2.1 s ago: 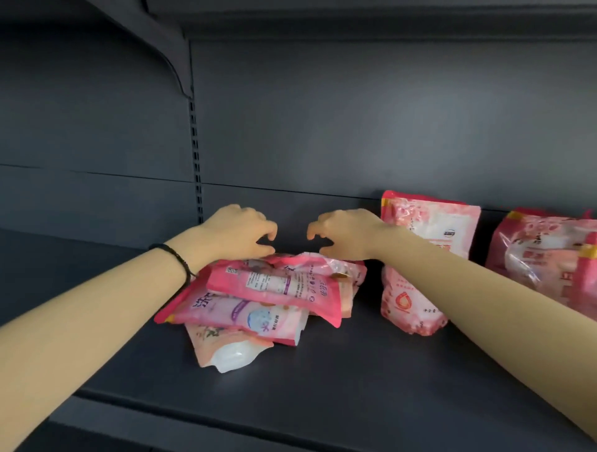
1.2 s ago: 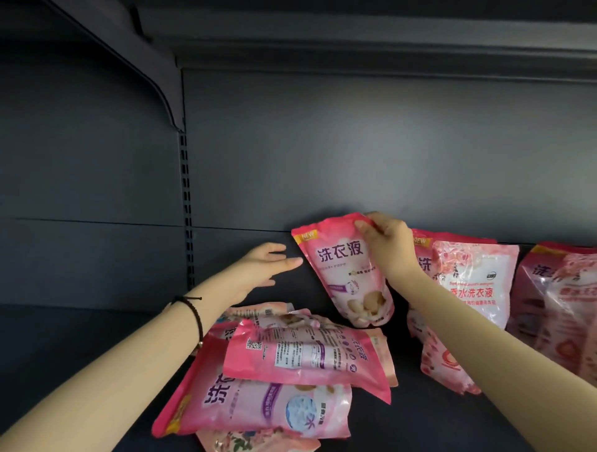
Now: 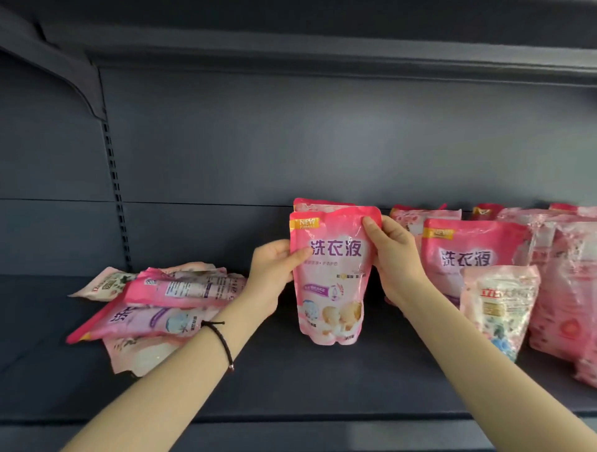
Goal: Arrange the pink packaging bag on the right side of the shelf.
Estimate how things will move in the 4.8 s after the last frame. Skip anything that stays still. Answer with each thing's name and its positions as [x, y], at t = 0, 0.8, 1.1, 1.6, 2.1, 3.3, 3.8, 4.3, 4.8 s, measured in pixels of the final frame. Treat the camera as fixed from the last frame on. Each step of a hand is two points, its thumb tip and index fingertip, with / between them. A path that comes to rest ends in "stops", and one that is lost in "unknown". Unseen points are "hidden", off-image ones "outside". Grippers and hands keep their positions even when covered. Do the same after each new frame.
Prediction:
pink laundry detergent pouch: [332, 277] [345, 277] [342, 274] [357, 224] stops
pink laundry detergent pouch: [187, 290] [187, 290] [187, 290] [187, 290] [183, 287] [207, 226] [286, 262] [340, 293] [343, 293]
left hand: [312, 251]/[312, 246] [339, 324]/[323, 266] [331, 317]/[316, 268] [216, 288]/[213, 278] [238, 310]/[236, 302] [181, 175]/[176, 184] [260, 202]/[258, 211] [310, 245]/[308, 248] [331, 341]/[312, 274]
right hand: [362, 220]/[354, 225] [341, 321]/[359, 261] [349, 311]/[358, 261] [274, 277]/[263, 264] [244, 274]/[242, 270] [222, 214]/[257, 184] [313, 248]/[305, 239] [364, 276]/[361, 265] [355, 345]/[360, 278]

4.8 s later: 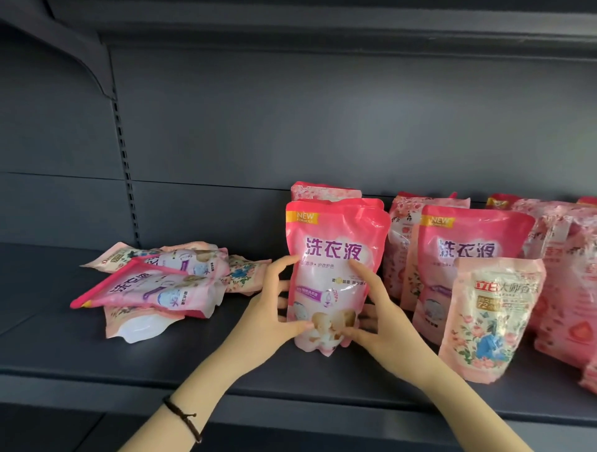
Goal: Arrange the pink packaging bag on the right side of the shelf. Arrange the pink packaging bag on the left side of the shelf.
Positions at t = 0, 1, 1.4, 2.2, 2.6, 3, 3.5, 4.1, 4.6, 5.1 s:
small peach floral pouch: hidden hidden hidden hidden [237, 257] [243, 259] [236, 257] [245, 222] [245, 234] [239, 203]
left hand: [315, 325]/[299, 257] [296, 311]/[299, 285] [210, 278]/[211, 276] [179, 243]/[184, 240] [207, 244]/[209, 244] [226, 254]/[230, 256] [205, 252]/[211, 251] [227, 221]/[226, 216] [232, 230]/[230, 229] [229, 227]/[227, 221]
right hand: [340, 331]/[348, 264] [370, 305]/[360, 283] [261, 280]/[254, 277] [225, 244]/[225, 240] [234, 244]/[242, 245] [238, 263]/[252, 266] [237, 255]/[236, 239] [262, 211]/[257, 211] [267, 228]/[279, 221] [227, 257]/[233, 249]

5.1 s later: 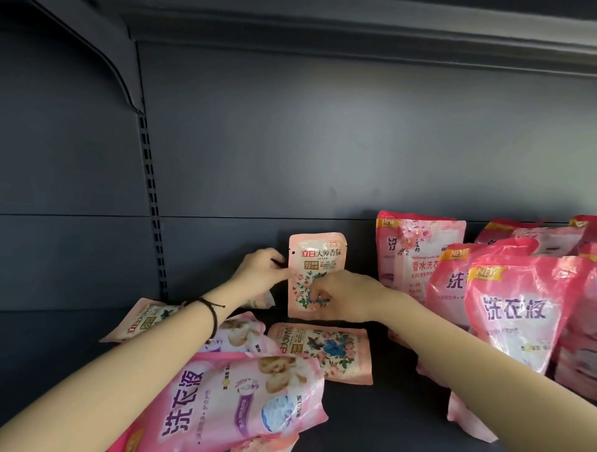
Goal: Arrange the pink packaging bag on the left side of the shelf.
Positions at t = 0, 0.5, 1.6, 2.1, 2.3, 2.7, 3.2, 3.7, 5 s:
small peach floral pouch: [324, 349] [324, 351] [323, 286] stops
small peach floral pouch: [261, 301] [261, 301] [261, 301] [261, 301] [261, 301] [261, 301] [221, 302] [217, 272] [322, 291]
left hand: [295, 270]/[285, 260] [297, 331]/[295, 316] [297, 293]/[294, 294] [275, 289]/[271, 280] [246, 308]/[241, 302] [185, 303]/[184, 291] [199, 295]/[198, 286] [193, 270]/[189, 286] [297, 262]/[299, 257]
right hand: [312, 313]/[310, 299] [299, 325]/[312, 331] [351, 277]/[348, 274] [324, 263]/[316, 242] [277, 294]/[269, 282] [233, 289]/[226, 279] [234, 288]/[237, 290] [233, 242]/[229, 246] [355, 283]/[343, 281]

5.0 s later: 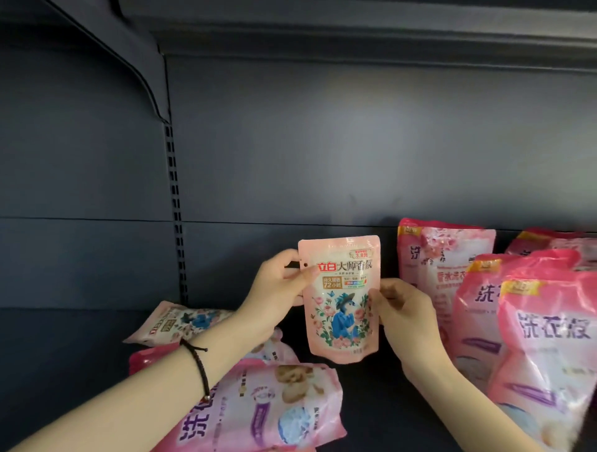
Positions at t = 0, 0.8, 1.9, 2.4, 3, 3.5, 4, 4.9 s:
small peach floral pouch: [341, 298] [352, 271] stops
small peach floral pouch: [182, 323] [182, 323] [186, 326] [175, 288] [260, 267] [367, 324] [370, 338] [361, 337]
left hand: [316, 268]/[317, 262] [225, 300]/[226, 296] [154, 324]/[151, 315] [140, 257]/[139, 246] [245, 273]/[236, 248] [343, 323]/[338, 305] [349, 348]/[349, 326] [230, 375]/[227, 373]
right hand: [375, 291]/[363, 289] [272, 274]/[257, 258] [186, 309]/[201, 317] [196, 264]/[194, 269] [295, 247]/[304, 222] [397, 330]/[397, 310] [397, 339]/[395, 321] [321, 363]/[295, 340]

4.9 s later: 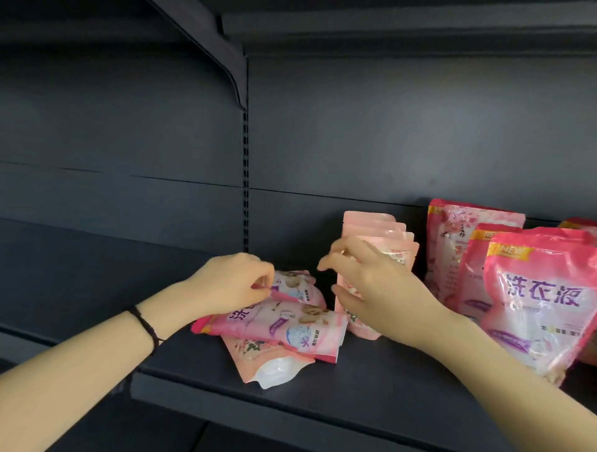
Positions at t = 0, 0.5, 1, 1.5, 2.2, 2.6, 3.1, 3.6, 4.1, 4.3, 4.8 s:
pink laundry detergent pouch: [275, 325] [280, 322] [287, 322] [272, 268] [287, 263] [350, 260] [512, 330] [566, 360] [542, 339] [524, 322] [528, 327]
left hand: [273, 289]/[272, 288] [225, 291]/[190, 307] [222, 306]/[221, 306] [222, 234]/[213, 219] [260, 245]/[248, 221] [328, 222]/[311, 188] [504, 278]/[484, 239] outside/[536, 291] [593, 444]/[512, 303] [532, 398]/[501, 289] [507, 364]/[502, 308]
right hand: [334, 282]/[318, 265] [258, 284]/[248, 270] [246, 288]/[253, 290] [278, 217]/[276, 227] [313, 243]/[301, 225] [392, 236]/[392, 205] [577, 303]/outside outside [555, 434]/outside [538, 406]/outside outside/[589, 358]

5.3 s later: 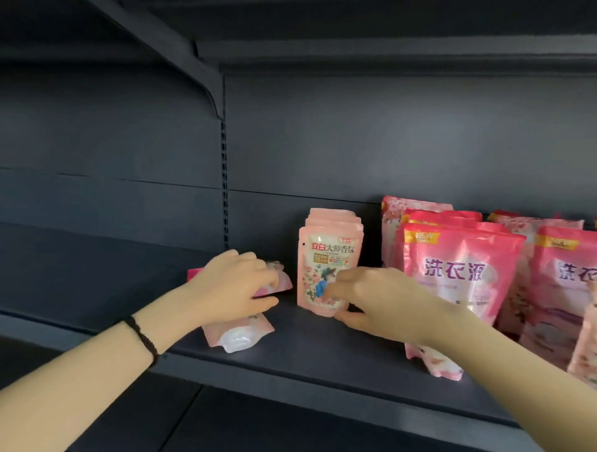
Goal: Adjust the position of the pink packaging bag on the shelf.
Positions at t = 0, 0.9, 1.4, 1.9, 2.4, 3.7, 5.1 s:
pink laundry detergent pouch: [252, 281] [238, 286] [224, 250] [224, 224] [295, 244] [325, 252] [325, 252]
peach floral pouch with white base: [235, 329] [235, 329] [235, 329] [235, 329] [235, 329] [240, 321] [311, 306]
left hand: [282, 297]/[274, 286] [204, 270]/[202, 271] [197, 221]/[190, 209] [202, 203]/[208, 207] [271, 211]/[277, 211] [210, 293]/[193, 297] [285, 287]/[281, 279]
right hand: [332, 308]/[321, 294] [225, 262]/[231, 273] [235, 225]/[233, 235] [255, 208]/[250, 215] [335, 231]/[328, 243] [241, 298]/[257, 297] [340, 311]/[344, 307]

